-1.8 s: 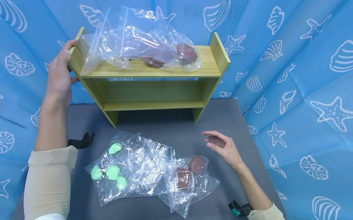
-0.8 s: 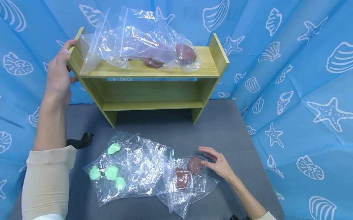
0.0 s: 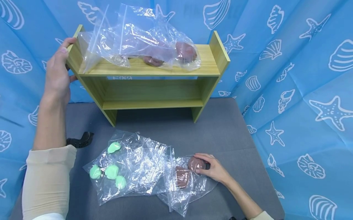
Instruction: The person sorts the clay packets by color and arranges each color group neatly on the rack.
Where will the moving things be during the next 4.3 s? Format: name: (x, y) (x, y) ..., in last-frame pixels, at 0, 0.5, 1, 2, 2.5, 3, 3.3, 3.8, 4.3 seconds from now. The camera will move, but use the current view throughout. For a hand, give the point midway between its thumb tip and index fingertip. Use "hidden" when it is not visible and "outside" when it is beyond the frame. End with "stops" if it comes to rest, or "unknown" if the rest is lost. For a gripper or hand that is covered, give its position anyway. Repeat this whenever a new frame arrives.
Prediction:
clear bag of brown clay: (193, 171) (193, 170) (193, 170) (202, 156) (207, 142) (200, 132) (201, 123) (199, 99) (199, 67)
right hand: (198, 164) (199, 162) (201, 160) (214, 142) (221, 129) (223, 115) (228, 102) (234, 74) (236, 44)

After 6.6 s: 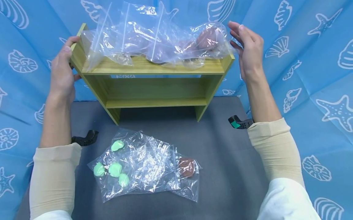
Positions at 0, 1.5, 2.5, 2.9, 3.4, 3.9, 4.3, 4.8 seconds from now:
clear bag of brown clay: (180, 170) (180, 170) (180, 170) (180, 170) (179, 170) (180, 168) (186, 165) (198, 156)

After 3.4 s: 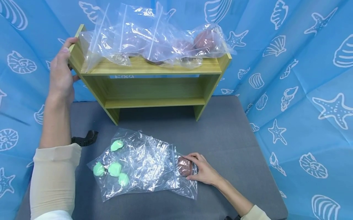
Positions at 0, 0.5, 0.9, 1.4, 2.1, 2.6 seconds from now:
clear bag of brown clay: (178, 169) (179, 167) (185, 164) (196, 155) (188, 132) hidden
right hand: (188, 168) (191, 165) (197, 159) (211, 145) (215, 123) unknown

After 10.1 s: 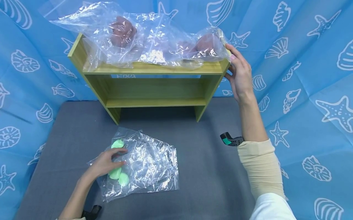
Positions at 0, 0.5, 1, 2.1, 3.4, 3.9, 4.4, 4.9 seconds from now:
clear bag of green clay: (127, 167) (127, 170) (127, 170) (134, 139) (130, 107) (134, 95) (133, 89) (135, 91)
left hand: (131, 157) (132, 161) (129, 157) (126, 138) (121, 108) (126, 92) (127, 86) (125, 91)

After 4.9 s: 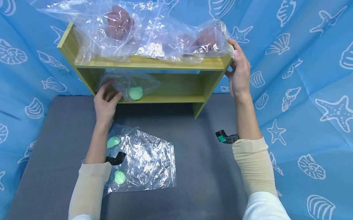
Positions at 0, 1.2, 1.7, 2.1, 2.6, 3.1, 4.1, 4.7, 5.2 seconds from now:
clear bag of green clay: (129, 147) (129, 147) (129, 147) (128, 146) (131, 148) (133, 148) (146, 140) (157, 130) (164, 124)
left hand: (121, 87) (115, 114) (116, 127) (119, 135) (119, 138) (120, 138) (133, 139) (144, 133) (150, 124)

